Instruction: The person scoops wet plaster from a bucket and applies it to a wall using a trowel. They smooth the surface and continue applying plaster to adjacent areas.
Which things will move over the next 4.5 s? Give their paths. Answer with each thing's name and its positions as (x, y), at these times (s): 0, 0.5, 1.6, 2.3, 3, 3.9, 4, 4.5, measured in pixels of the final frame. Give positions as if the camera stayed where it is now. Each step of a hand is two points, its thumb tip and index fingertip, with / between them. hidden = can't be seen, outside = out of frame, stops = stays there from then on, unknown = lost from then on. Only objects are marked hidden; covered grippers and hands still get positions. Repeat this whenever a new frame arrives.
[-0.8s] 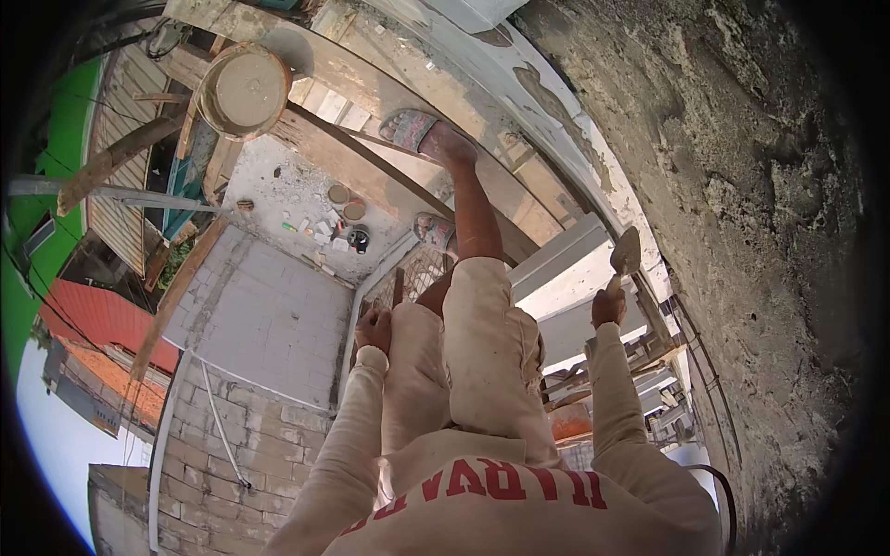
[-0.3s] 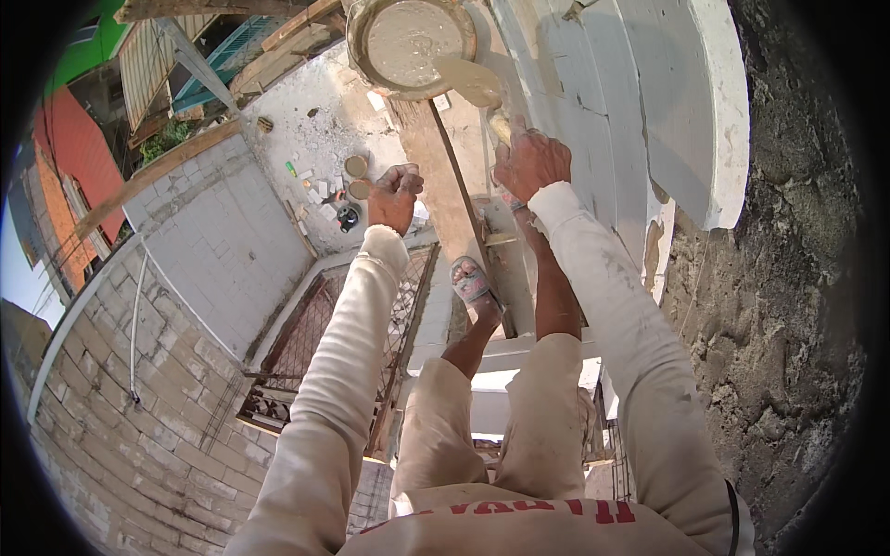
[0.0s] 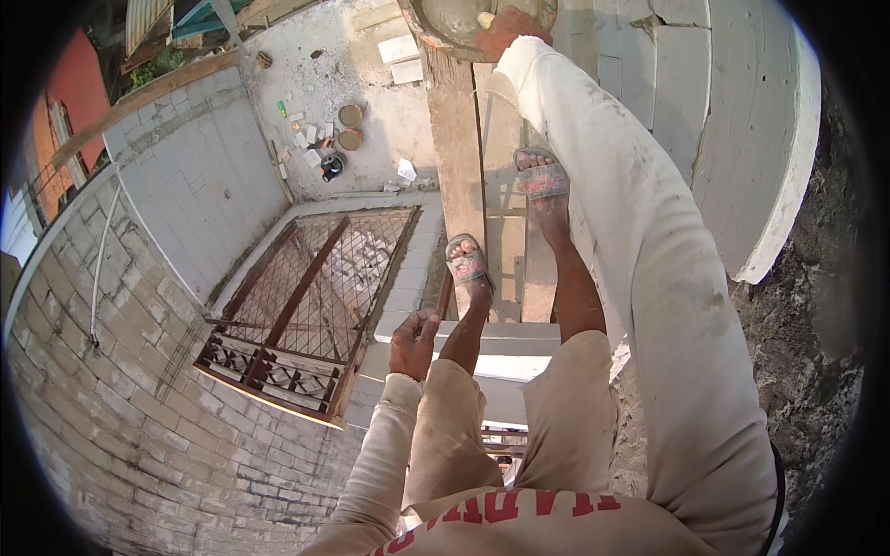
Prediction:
metal trowel with wooden handle: (481, 17) (633, 166) (610, 385) (588, 402) (629, 312) (589, 389) (599, 380) (561, 127)
left hand: (433, 318)/(434, 315) (380, 378)/(383, 379) (394, 344)/(393, 345) (406, 337)/(403, 337) (408, 353)/(403, 352) (410, 349)/(405, 349) (411, 352)/(407, 351) (435, 375)/(428, 374)
right hand: (495, 41)/(505, 36) (621, 252)/(628, 244) (604, 388)/(614, 387) (583, 405)/(590, 404) (631, 324)/(630, 322) (581, 406)/(570, 404) (586, 399)/(574, 397) (565, 186)/(578, 179)

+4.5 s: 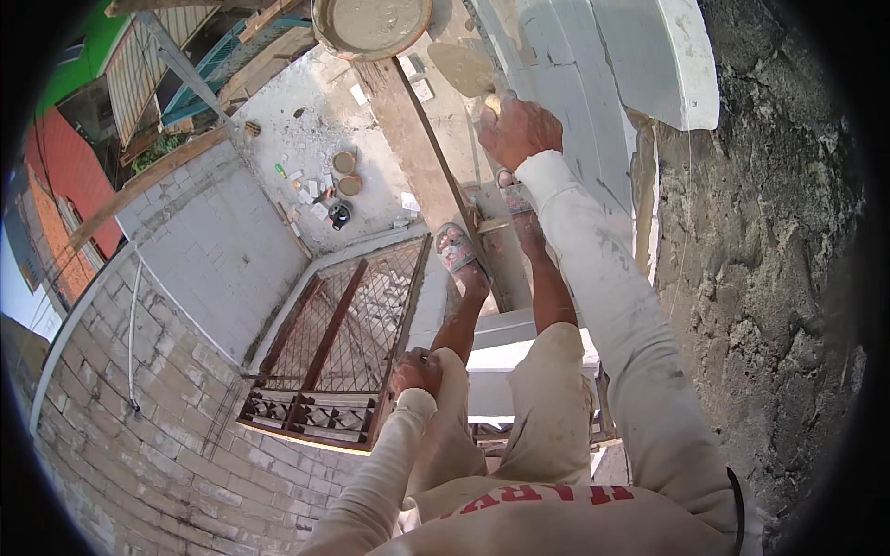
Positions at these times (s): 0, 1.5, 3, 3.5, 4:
metal trowel with wooden handle: (470, 74) hidden (285, 113) (711, 255) (368, 134)
left hand: (433, 357)/(428, 359) (441, 355)/(438, 357) (473, 363)/(463, 369) (459, 360)/(458, 362) (466, 361)/(461, 361)
right hand: (492, 123)/(507, 116) (745, 136)/(751, 129) (505, 51)/(525, 67) (766, 233)/(776, 230) (718, 101)/(729, 110)

